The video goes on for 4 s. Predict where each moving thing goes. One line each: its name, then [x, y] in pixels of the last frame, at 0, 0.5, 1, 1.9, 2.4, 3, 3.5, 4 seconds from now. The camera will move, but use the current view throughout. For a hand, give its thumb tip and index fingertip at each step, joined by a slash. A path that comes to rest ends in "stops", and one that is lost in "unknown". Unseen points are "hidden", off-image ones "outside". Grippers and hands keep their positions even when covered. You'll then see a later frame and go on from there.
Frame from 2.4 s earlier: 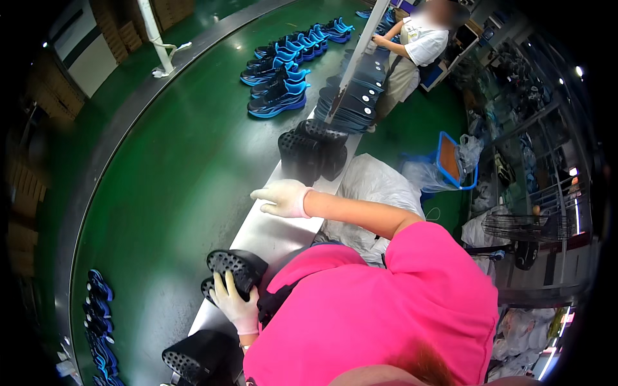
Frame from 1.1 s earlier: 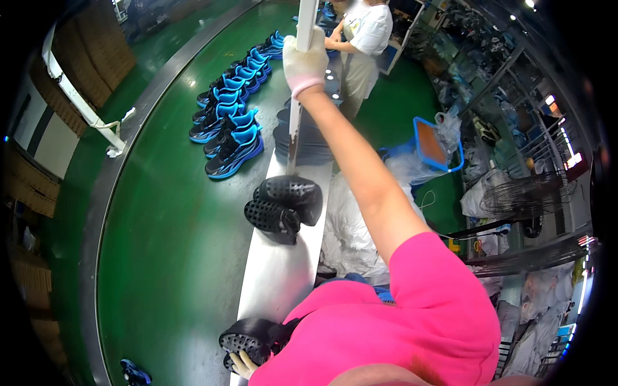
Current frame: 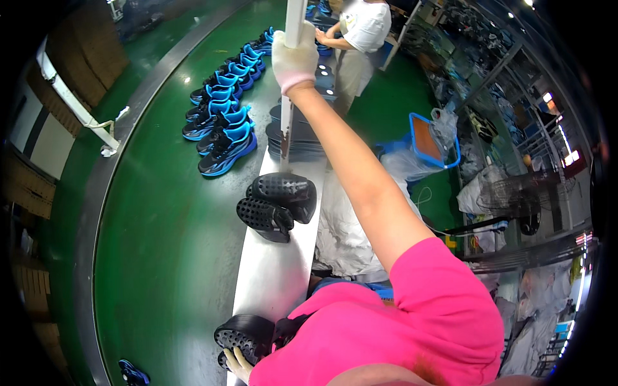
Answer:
black and blue sneaker: [227, 154] [227, 154] [227, 154] [204, 192] [182, 308] [175, 318] stops
black and blue sneaker: [221, 135] [221, 135] [221, 135] [226, 163] [174, 271] [186, 270] stops
black perforated shoe insert: hidden hidden hidden hidden [239, 363] [223, 372] [207, 351] [207, 351]
left hand: [257, 356]/[235, 347] [257, 352]/[232, 342] [263, 356]/[235, 350] [269, 355]/[238, 351] [269, 361]/[239, 359] [249, 377]/[222, 377] [236, 354]/[205, 356] [182, 355]/[180, 336]
right hand: [279, 34]/[296, 25] [286, 34]/[307, 20] [234, 124]/[234, 120] [210, 174]/[211, 167] [191, 298]/[191, 287] [224, 352]/[218, 344] [208, 346]/[202, 330] [201, 341]/[207, 335]

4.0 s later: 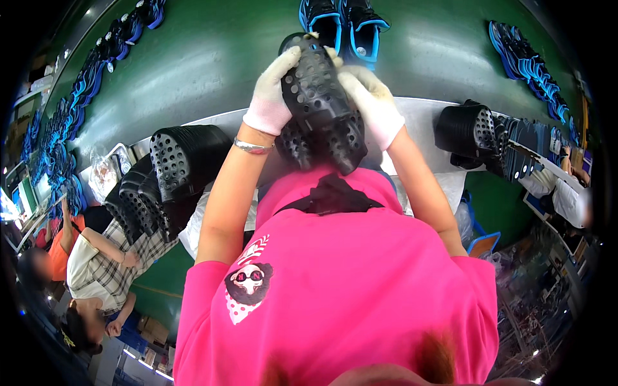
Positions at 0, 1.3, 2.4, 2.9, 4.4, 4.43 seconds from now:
black and blue sneaker: [321, 19] [326, 23] [279, 32] stops
black perforated shoe insert: [342, 121] [342, 121] [342, 121] [342, 116] [363, 55] [363, 54]
left hand: [293, 48]/[317, 40] [340, 71]/[339, 69] [281, 63]/[278, 50] [289, 77]/[286, 66] [365, 52]/[372, 54] [365, 51]/[372, 53]
right hand: [342, 77]/[336, 79] [327, 36]/[339, 36] [366, 116]/[366, 109] [351, 155]/[357, 131] [372, 81]/[385, 85] [372, 78]/[385, 82]

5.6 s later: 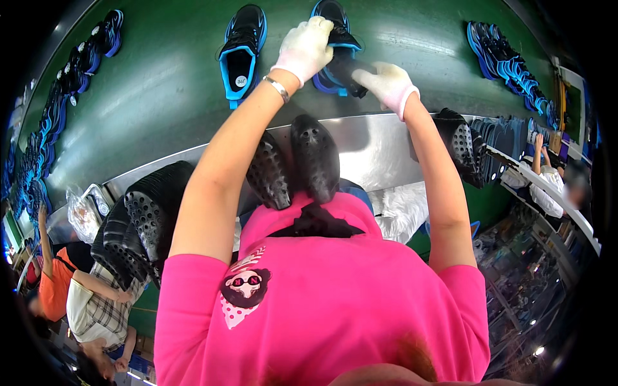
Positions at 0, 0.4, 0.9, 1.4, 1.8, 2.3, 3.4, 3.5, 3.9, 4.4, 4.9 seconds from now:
black and blue sneaker: [242, 54] [242, 54] [242, 54] [242, 54] [242, 54] [242, 54] [241, 46] [248, 49] [227, 76] [71, 140] [69, 143]
black and blue sneaker: [336, 39] [342, 48] [336, 25] [334, 28] [334, 25] [320, 33] [298, 34] [296, 33] [242, 37] [89, 126] [88, 139]
black perforated shoe insert: [346, 73] [343, 50] hidden hidden hidden hidden hidden hidden hidden hidden hidden
left hand: [326, 41]/[328, 27] [335, 22]/[336, 12] [333, 78]/[336, 64] [334, 77]/[331, 77] [336, 78]/[331, 76] [326, 89]/[318, 83] [301, 59]/[282, 64] [305, 59]/[292, 61] [214, 52]/[210, 52] [75, 136]/[73, 138] [68, 123]/[69, 119]
right hand: [354, 75]/[366, 84] [344, 58]/[358, 62] [330, 40]/[341, 46] [333, 35]/[339, 38] [329, 31]/[335, 37] [314, 33]/[319, 37] [304, 48]/[308, 54] [312, 54]/[313, 54] [372, 87]/[369, 81] [382, 103]/[380, 97] [362, 118]/[361, 107]

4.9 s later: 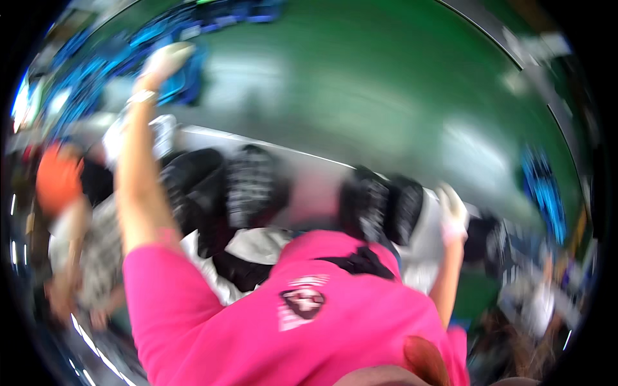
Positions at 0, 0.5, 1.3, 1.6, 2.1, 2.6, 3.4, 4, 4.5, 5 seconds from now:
black and blue sneaker: hidden [542, 186] [522, 157] [519, 157] [488, 140] [433, 126] stops
black and blue sneaker: hidden [550, 189] [534, 163] [530, 163] [502, 163] [462, 143] stops
black perforated shoe insert: [369, 205] [369, 205] [369, 205] [369, 205] [369, 205] [369, 205] [404, 217] [398, 219] [449, 191] [455, 195]
left hand: [180, 53]/[180, 51] [355, 180]/[381, 158] [307, 172]/[291, 160] [284, 175]/[271, 167] [329, 168]/[318, 157] [347, 183]/[338, 169] [382, 238]/[402, 216] [375, 239]/[395, 218] [428, 214]/[453, 193] [458, 189]/[462, 172]
right hand: [438, 191]/[438, 183] [500, 198]/[498, 192] [534, 175]/[536, 174] [530, 172]/[533, 171] [506, 150]/[506, 150] [435, 162]/[437, 153] [417, 211]/[434, 191] [412, 208]/[432, 190] [445, 205]/[436, 196] [469, 213]/[463, 207]

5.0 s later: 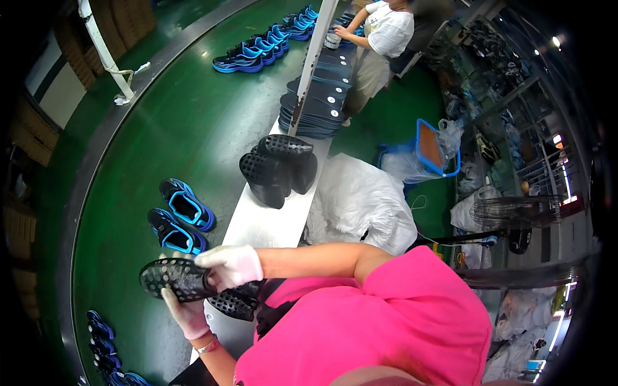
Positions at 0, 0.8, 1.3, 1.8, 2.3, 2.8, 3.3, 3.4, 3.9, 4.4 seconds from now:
black perforated shoe insert: [179, 279] [179, 274] [174, 276] [184, 247] [188, 232] hidden hidden hidden hidden hidden
left hand: [165, 287]/[168, 260] [163, 267]/[171, 258] [152, 264]/[161, 262] [170, 262]/[174, 257] [181, 248]/[172, 242] [168, 231]/[162, 229] [210, 246]/[203, 243] [211, 245]/[210, 249] [213, 255]/[211, 257] [212, 249]/[208, 247]
right hand: [198, 255]/[193, 264] [202, 288]/[208, 265] [196, 288]/[202, 267] [196, 253]/[207, 241] [195, 231]/[207, 222] [193, 238]/[187, 230] [176, 236]/[176, 235] [176, 236]/[177, 237] [180, 246]/[180, 244] [178, 241]/[178, 241]

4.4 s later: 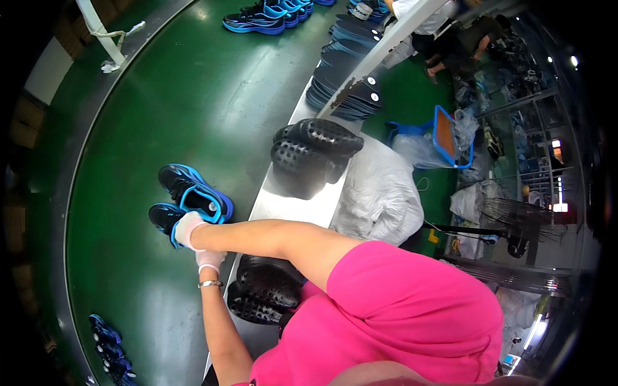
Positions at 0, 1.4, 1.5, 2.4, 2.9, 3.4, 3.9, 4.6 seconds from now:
black and blue sneaker: [170, 223] [150, 272] [144, 263] [156, 278] stops
black and blue sneaker: [196, 193] [196, 193] [196, 193] [181, 216] [181, 216] [180, 217] [184, 212] [184, 212]
black perforated shoe insert: [270, 282] [270, 282] [270, 282] [261, 278] [260, 278] [260, 279] [263, 273] [235, 308]
left hand: [221, 237]/[216, 233] [176, 282]/[160, 278] [178, 261]/[163, 253] [211, 225]/[203, 225] [215, 229]/[203, 222] [213, 226]/[206, 227] [204, 255]/[193, 245] [217, 302]/[227, 277]
right hand: [186, 234]/[185, 233] [275, 244]/[277, 243] [276, 247]/[276, 246] [294, 300]/[271, 291] [289, 297]/[281, 297] [290, 301]/[275, 293] [291, 293]/[278, 287] [274, 316]/[243, 299]

